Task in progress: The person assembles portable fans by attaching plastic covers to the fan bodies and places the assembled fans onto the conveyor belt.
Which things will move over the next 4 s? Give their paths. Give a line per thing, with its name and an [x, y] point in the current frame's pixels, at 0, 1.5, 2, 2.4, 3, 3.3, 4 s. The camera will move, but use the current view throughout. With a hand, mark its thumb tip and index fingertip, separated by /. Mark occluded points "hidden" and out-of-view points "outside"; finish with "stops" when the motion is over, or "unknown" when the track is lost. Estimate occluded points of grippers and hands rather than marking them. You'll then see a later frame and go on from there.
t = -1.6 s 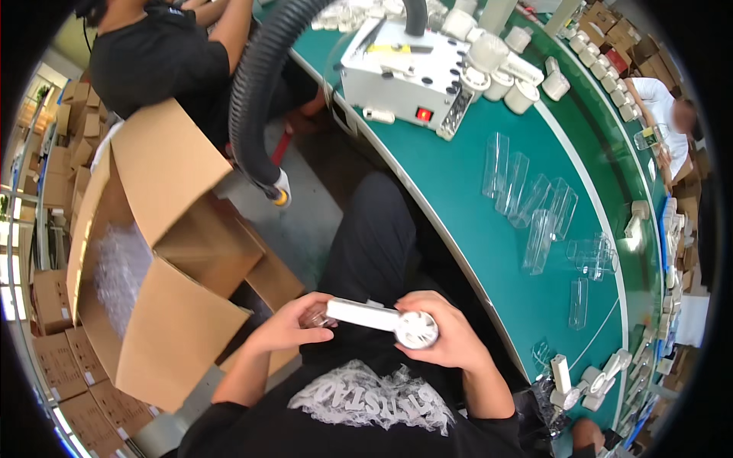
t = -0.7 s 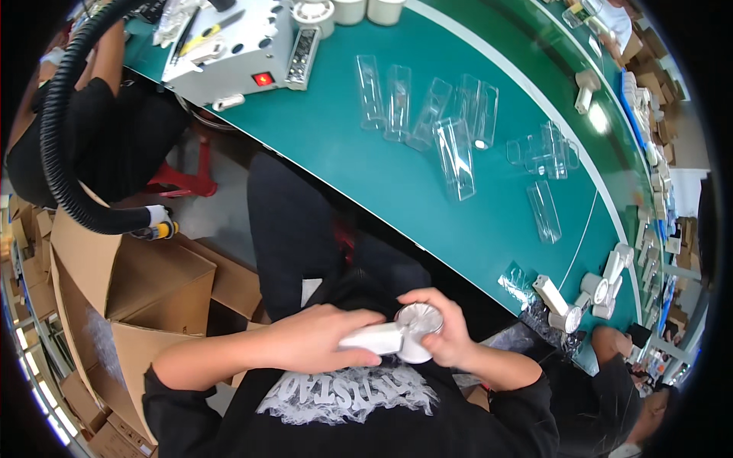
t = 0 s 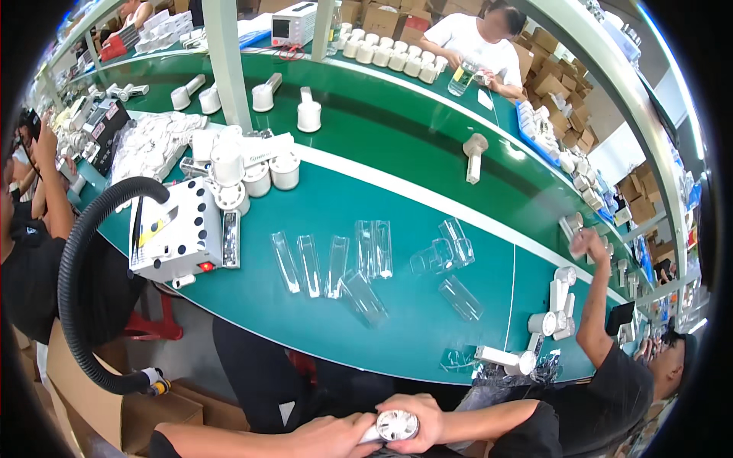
white handheld fan: [387, 428] [376, 138] stops
white handheld fan: [473, 157] [349, 417] [271, 400] [188, 374] [299, 402] [357, 418] [375, 419]
clear plastic cover: [284, 261] [176, 344] [178, 369] [172, 401] [251, 413] [333, 428] [349, 425]
left hand: [380, 449]/[372, 421] [187, 334]/[171, 331] [185, 359]/[179, 349] [162, 402]/[165, 359] [267, 417]/[254, 401] outside/[328, 409] [363, 446]/[348, 412]
right hand: [387, 450]/[380, 407] [372, 410]/[366, 387] [286, 407]/[276, 383] [204, 385]/[199, 371] [319, 419]/[297, 391] [378, 421]/[348, 393] [392, 440]/[381, 394]

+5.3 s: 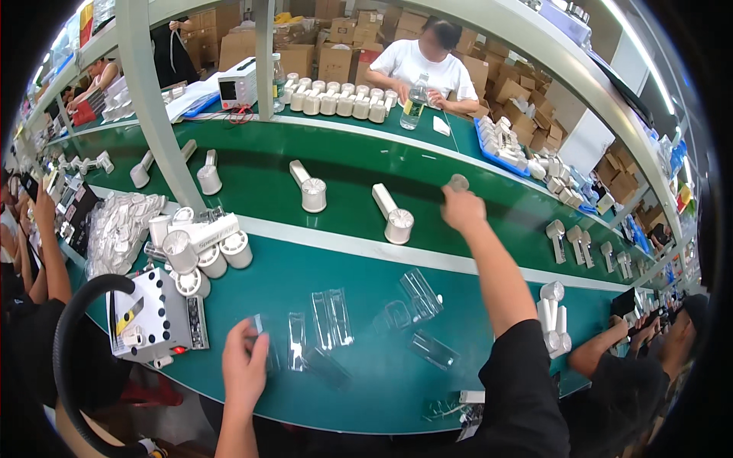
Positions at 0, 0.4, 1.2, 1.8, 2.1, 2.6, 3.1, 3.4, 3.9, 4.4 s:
white handheld fan: [457, 189] [463, 231] [470, 399] [186, 439] [188, 436] outside outside outside outside outside
clear plastic cover: [262, 342] hidden hidden [195, 449] [191, 453] outside outside outside outside outside
left hand: [261, 343]/[245, 326] [203, 430]/[196, 420] [188, 417]/[177, 419] [169, 441]/[174, 424] [165, 452]/[170, 427] outside outside/[260, 455] outside outside outside
right hand: [440, 208]/[444, 200] [466, 231]/[465, 223] [489, 419]/[485, 387] [216, 453]/[192, 442] [195, 450]/[194, 430] outside outside/[307, 452] outside outside outside

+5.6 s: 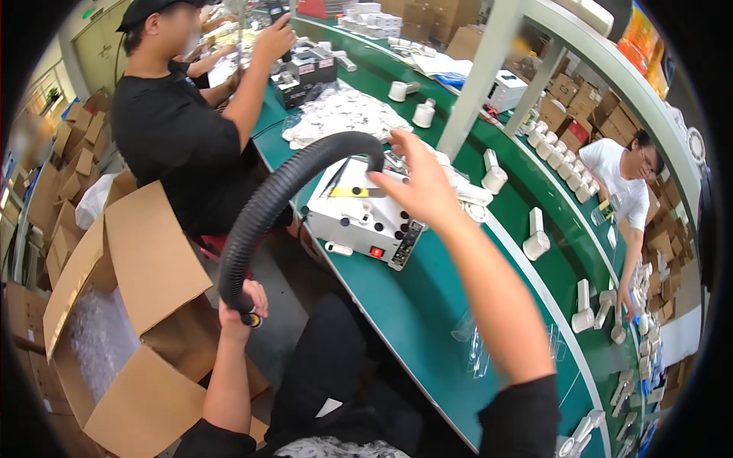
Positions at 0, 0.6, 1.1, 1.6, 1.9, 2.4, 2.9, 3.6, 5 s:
white handheld fan: [583, 307] [583, 307] [583, 307] [583, 307] [583, 307] [582, 295] [567, 372] [283, 307] [546, 416]
clear plastic cover: hidden hidden hidden hidden hidden hidden [244, 297] [246, 328] [341, 403]
black corrugated air hose: [275, 189] [270, 170] [272, 142] [273, 136] [264, 132] stops
left hand: [220, 318]/[259, 307] [224, 289]/[263, 290] [239, 282]/[264, 278] [220, 284]/[234, 263] [321, 381]/[319, 377] [307, 326]/[300, 311] [269, 297]/[256, 283] [225, 315]/[255, 286] [348, 423]/[341, 395]
right hand: [386, 174]/[403, 142] [362, 162]/[375, 158] [355, 158]/[370, 156] [481, 234]/[478, 198] [547, 368]/[557, 337] [569, 306]/[590, 296] [560, 412]/[582, 368] [278, 326]/[294, 304] [519, 446]/[555, 408]

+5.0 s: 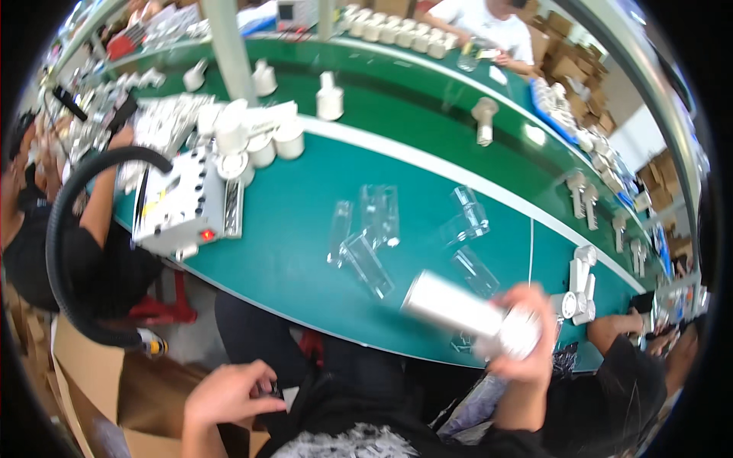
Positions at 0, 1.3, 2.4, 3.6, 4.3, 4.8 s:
white handheld fan: [475, 317] [351, 98] stops
white handheld fan: [484, 118] [456, 310] [214, 344] [317, 395] [360, 419] [359, 421]
clear plastic cover: [268, 392] [237, 388] [209, 395] [303, 400] [349, 429] [352, 432]
left hand: [286, 408]/[267, 384] [229, 383]/[242, 353] [184, 390]/[194, 351] [315, 435]/[300, 370] [351, 442]/[352, 423] [354, 444]/[362, 421]
right hand: [479, 357]/[502, 290] [463, 322]/[470, 257] [235, 351]/[233, 329] [352, 404]/[342, 369] [382, 435]/[364, 401] [384, 442]/[367, 407]

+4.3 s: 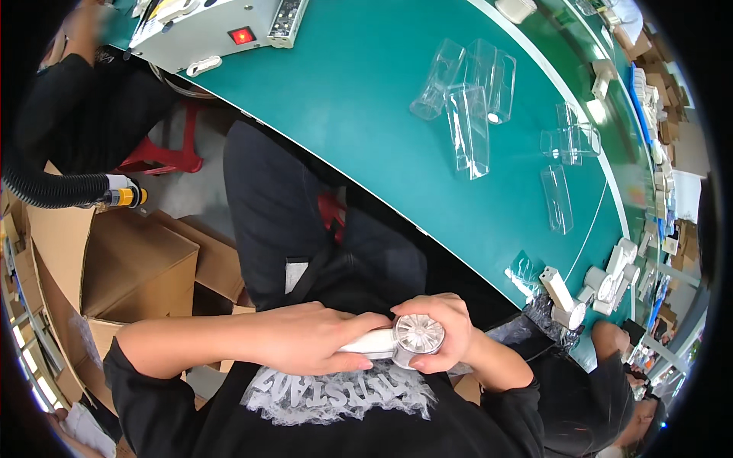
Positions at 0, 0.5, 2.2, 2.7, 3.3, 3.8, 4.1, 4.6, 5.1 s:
white handheld fan: [395, 340] [389, 340] [543, 23] stops
white handheld fan: [602, 78] [602, 78] [586, 66] [667, 160] [324, 308] [182, 183] [180, 193] [348, 284] [350, 286]
clear plastic cover: [467, 131] [467, 131] hidden [185, 184] [178, 180] [160, 243] [159, 246] [266, 272] [311, 286]
left hand: [369, 365]/[371, 334] [369, 366]/[383, 334] [191, 187]/[181, 177] [201, 174]/[183, 166] [202, 173]/[187, 156] [144, 242]/[150, 219] [145, 244]/[152, 221] [289, 288]/[274, 255] [232, 389]/[298, 183]
right hand: [404, 360]/[396, 309] [400, 368]/[394, 317] [590, 61]/[585, 43] [667, 176]/[686, 155] [357, 321]/[351, 272] [191, 207]/[203, 174] [201, 217]/[203, 173] [381, 321]/[363, 265] [397, 317]/[378, 244]

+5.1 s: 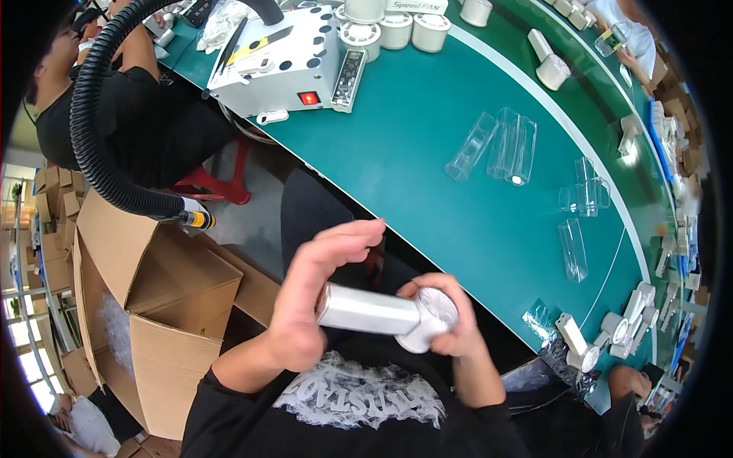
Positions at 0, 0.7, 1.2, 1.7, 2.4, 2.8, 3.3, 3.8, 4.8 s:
white handheld fan: [389, 315] [422, 367] [474, 347] [423, 394] [431, 385] [479, 340] [464, 336] [400, 333] [492, 386]
clear plastic cover: [361, 310] [395, 365] [396, 341] [414, 324] [424, 325] [392, 314] [369, 327] [378, 341] [463, 384]
left hand: [299, 370]/[361, 232] [405, 389]/[397, 363] [402, 362]/[407, 324] [404, 354]/[409, 315] [418, 322]/[413, 319] [395, 303]/[399, 297] [377, 326]/[387, 302] [376, 368]/[385, 285] [449, 416]/[481, 362]
right hand: [423, 349]/[414, 287] [430, 380]/[429, 338] [496, 380]/[513, 320] [466, 398]/[430, 356] [487, 375]/[441, 342] [524, 366]/[518, 306] [496, 366]/[503, 304] [435, 320]/[394, 291] [492, 410]/[504, 351]

